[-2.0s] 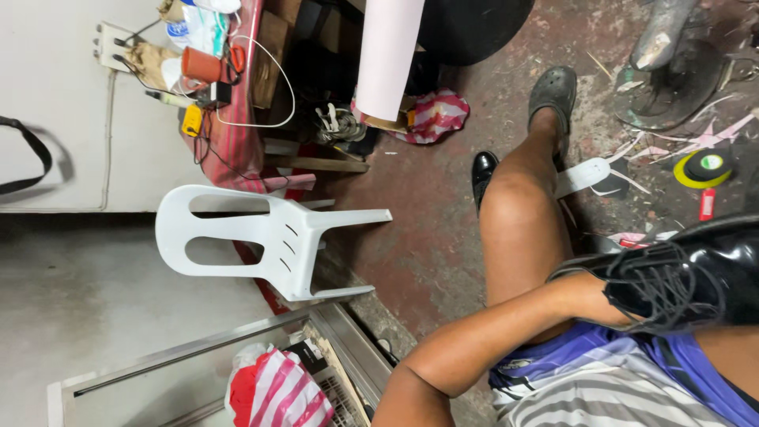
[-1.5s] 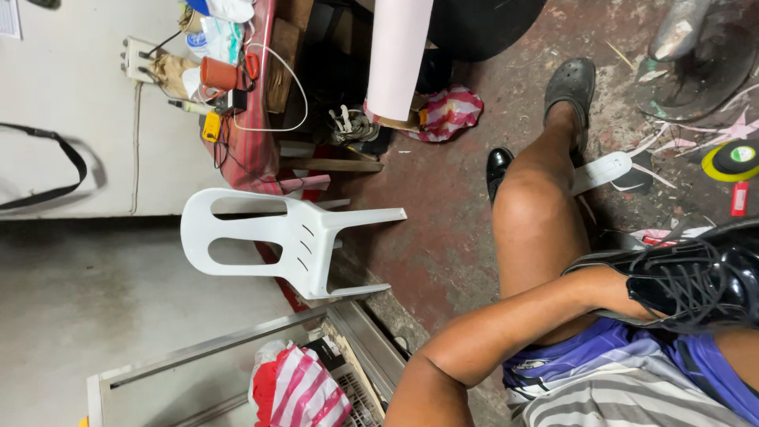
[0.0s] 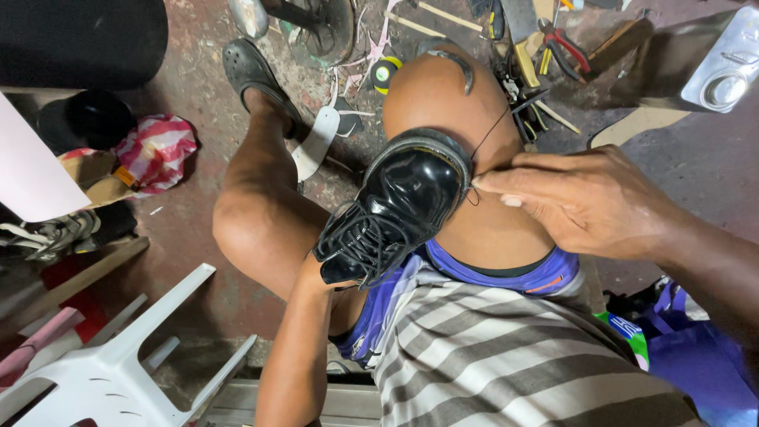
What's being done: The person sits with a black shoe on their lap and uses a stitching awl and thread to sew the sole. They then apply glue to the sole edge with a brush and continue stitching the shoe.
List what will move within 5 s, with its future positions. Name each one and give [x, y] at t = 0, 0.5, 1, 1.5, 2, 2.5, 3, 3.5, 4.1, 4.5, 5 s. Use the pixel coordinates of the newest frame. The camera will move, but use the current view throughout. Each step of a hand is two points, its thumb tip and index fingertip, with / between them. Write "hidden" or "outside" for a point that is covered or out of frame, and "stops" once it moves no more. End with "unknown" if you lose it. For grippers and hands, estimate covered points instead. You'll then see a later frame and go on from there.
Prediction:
black lace-up shoe: [397, 208] [391, 209] [389, 212] [386, 210] [388, 219] [383, 207] [382, 198] stops
wooden-handled stitching awl: [477, 184] [467, 192] [466, 190] [498, 176] [564, 172] [545, 200] [551, 171] [542, 176] [535, 177] [527, 178] [519, 188]
black sewing thread: [484, 142] [475, 156] [481, 141] [470, 144] [482, 180] [486, 202] [481, 181] [479, 182] [477, 193] [470, 199] [465, 189]
left hand: [374, 227]/[385, 215] [373, 230]/[384, 219] [372, 239]/[385, 229] [373, 240]/[385, 230] [301, 305]/[299, 283] [470, 215]/[472, 199] [467, 208]/[462, 187] [469, 203]/[463, 183] [466, 203]/[458, 192] [451, 208]/[449, 202] [449, 198]/[444, 190]
right hand: [521, 198]/[485, 179] [510, 209]/[480, 187] [468, 201]/[482, 188] [464, 197]/[531, 179] [525, 177]/[577, 170] [504, 206]/[559, 195] [502, 206]/[496, 176] [499, 189]/[500, 188] [491, 195]/[496, 194] [487, 197]/[492, 193] [470, 195]/[473, 186]

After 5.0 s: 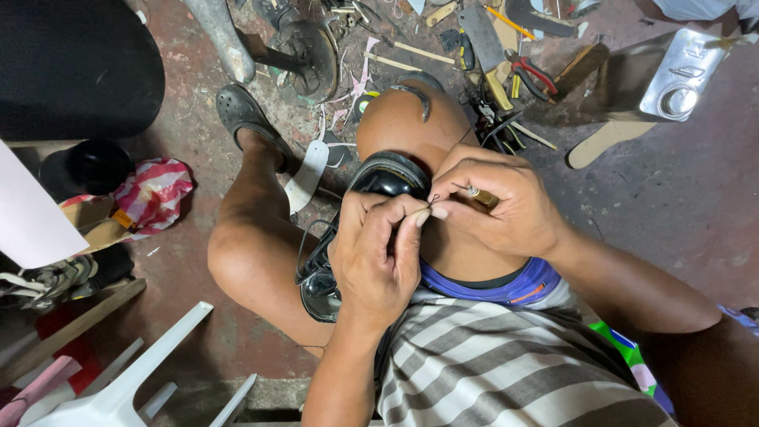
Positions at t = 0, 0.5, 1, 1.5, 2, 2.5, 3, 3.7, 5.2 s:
black lace-up shoe: [351, 216] [371, 200] [371, 200] [371, 200] [360, 226] [351, 232] [369, 246] [390, 220] [369, 228]
wooden-handled stitching awl: [482, 197] [486, 187] [487, 220] [512, 218] [476, 167] [490, 180] [506, 196] [512, 174] [477, 184]
black sewing thread: [432, 202] [438, 190] [449, 193] [450, 210] [449, 240] [446, 211] [460, 187] [508, 154] hidden
left hand: [417, 211]/[411, 203] [420, 218]/[411, 211] [386, 235]/[371, 204] [392, 212]/[374, 167] [467, 242]/[424, 174] [459, 240]/[417, 176] [312, 330]/[266, 298] [371, 336]/[354, 346] [349, 296]/[349, 277]
right hand: [438, 207]/[440, 199] [446, 186]/[451, 183] [455, 216]/[458, 205] [474, 229]/[474, 222] [495, 172]/[503, 166] [571, 156]/[559, 125] [484, 214]/[471, 155] [459, 196]/[481, 140] [428, 208]/[442, 144]

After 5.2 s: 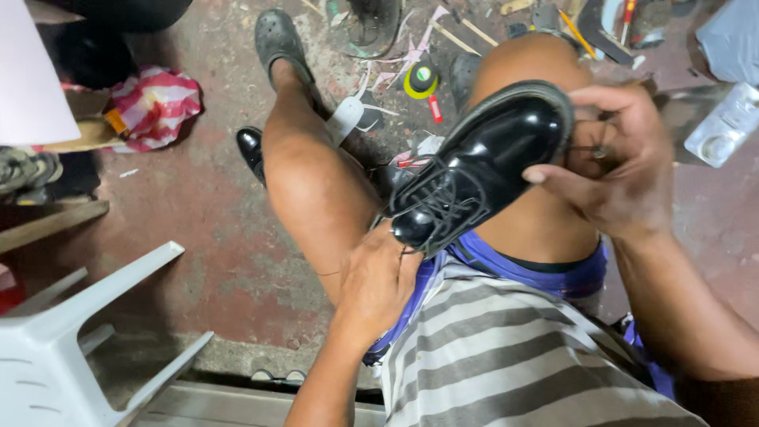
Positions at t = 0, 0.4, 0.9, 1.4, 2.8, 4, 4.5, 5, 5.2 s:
black lace-up shoe: [480, 168] [475, 175] [457, 177] [457, 179] [475, 196] [491, 168] [497, 168] [502, 165] [505, 163]
wooden-handled stitching awl: [600, 152] [590, 170] [629, 200] [628, 178] [688, 153] [588, 155] [574, 160] stops
black sewing thread: hidden [607, 145] [617, 149] [634, 160] [685, 160] outside stops
left hand: [414, 243]/[416, 225] [407, 222]/[412, 220] [398, 224]/[411, 209] [404, 233]/[404, 206] [312, 250]/[303, 237] [549, 178]/[504, 93] [548, 175]/[520, 91] [553, 172]/[529, 87] [557, 171]/[532, 85]
right hand: [528, 169]/[576, 102] [520, 186]/[558, 113] [567, 231]/[602, 101] [579, 178]/[587, 172] [691, 110]/[661, 122] [598, 212]/[580, 144] [604, 172]/[581, 153] [609, 173]/[583, 152] [608, 176]/[591, 154]

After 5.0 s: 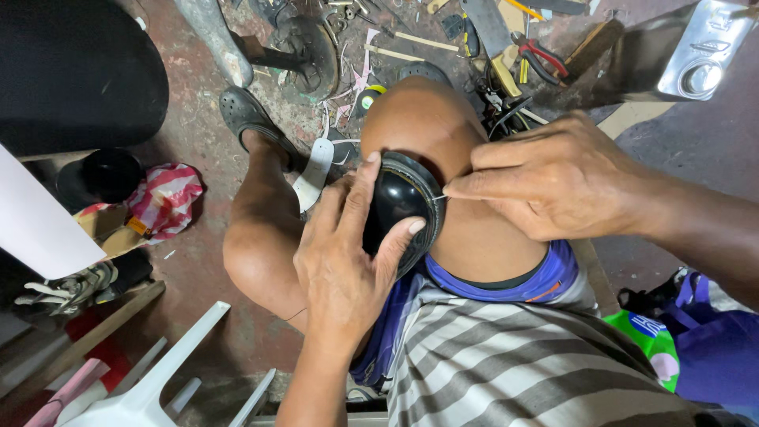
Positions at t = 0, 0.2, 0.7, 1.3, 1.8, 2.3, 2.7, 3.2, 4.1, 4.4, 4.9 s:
black lace-up shoe: [391, 216] [394, 214] [393, 205] [370, 247] [339, 238] [354, 247] [375, 270] [406, 247] [408, 259] [407, 259] [400, 255]
wooden-handled stitching awl: [448, 196] [446, 197] [455, 206] [469, 220] [469, 220] [469, 220] [469, 220] [469, 220] [509, 236] [503, 238] [490, 236]
black sewing thread: [478, 190] [478, 190] [478, 190] [478, 190] [478, 190] [478, 190] [478, 190] [478, 190] [484, 176] [474, 182] [466, 188]
left hand: [422, 221]/[370, 157] [425, 219]/[371, 154] [425, 215]/[368, 151] [315, 336]/[304, 328] [305, 334]/[290, 319] [320, 339]/[311, 338] [317, 354]/[328, 352] [392, 307]/[390, 289] [397, 313]/[396, 268] [396, 304]/[394, 263] [394, 301]/[392, 264]
right hand: [491, 197]/[455, 188] [486, 203]/[459, 191] [467, 204]/[456, 189] [343, 370]/[328, 335] [319, 308]/[312, 303] [345, 309]/[338, 304] [350, 330]/[349, 324] [366, 348]/[343, 332] [525, 243]/[519, 234] [521, 247]/[517, 237] [505, 249]/[501, 235]

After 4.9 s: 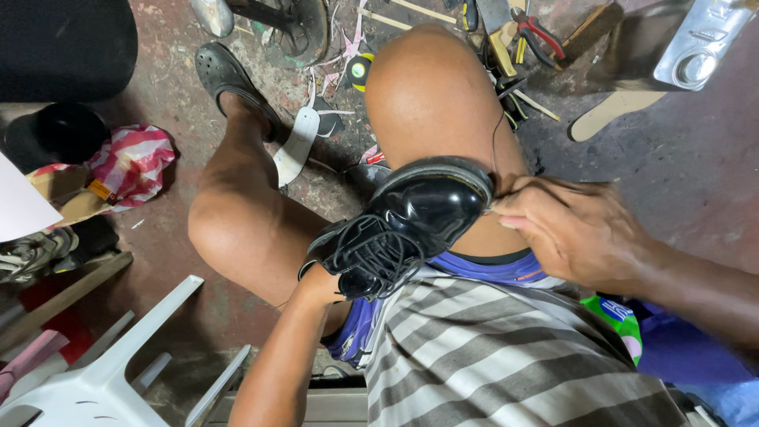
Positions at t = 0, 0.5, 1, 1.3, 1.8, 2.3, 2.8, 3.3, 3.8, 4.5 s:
wooden-handled stitching awl: [498, 208] [505, 203] [528, 188] [511, 196] [517, 194] [546, 203] [538, 208] [530, 212] [521, 216] [565, 210]
black sewing thread: [495, 142] [498, 139] [517, 149] [515, 159] [514, 163] [550, 217] [536, 204] [542, 199] [544, 201] [525, 210]
left hand: [388, 274]/[388, 236] [383, 275]/[382, 241] [380, 272]/[377, 241] [377, 269]/[377, 242] [375, 267]/[378, 245] [320, 293]/[307, 281] [516, 227]/[519, 213] [511, 236]/[508, 225] [486, 235]/[488, 224] [482, 223]/[482, 212]
right hand: [512, 223]/[508, 208] [489, 220]/[514, 201] [497, 211]/[564, 179] [516, 208]/[534, 193] [498, 208]/[546, 185] [543, 212]/[569, 195] [538, 224]/[557, 206] [533, 222]/[545, 196] [523, 244]/[522, 243] [509, 215]/[506, 196]

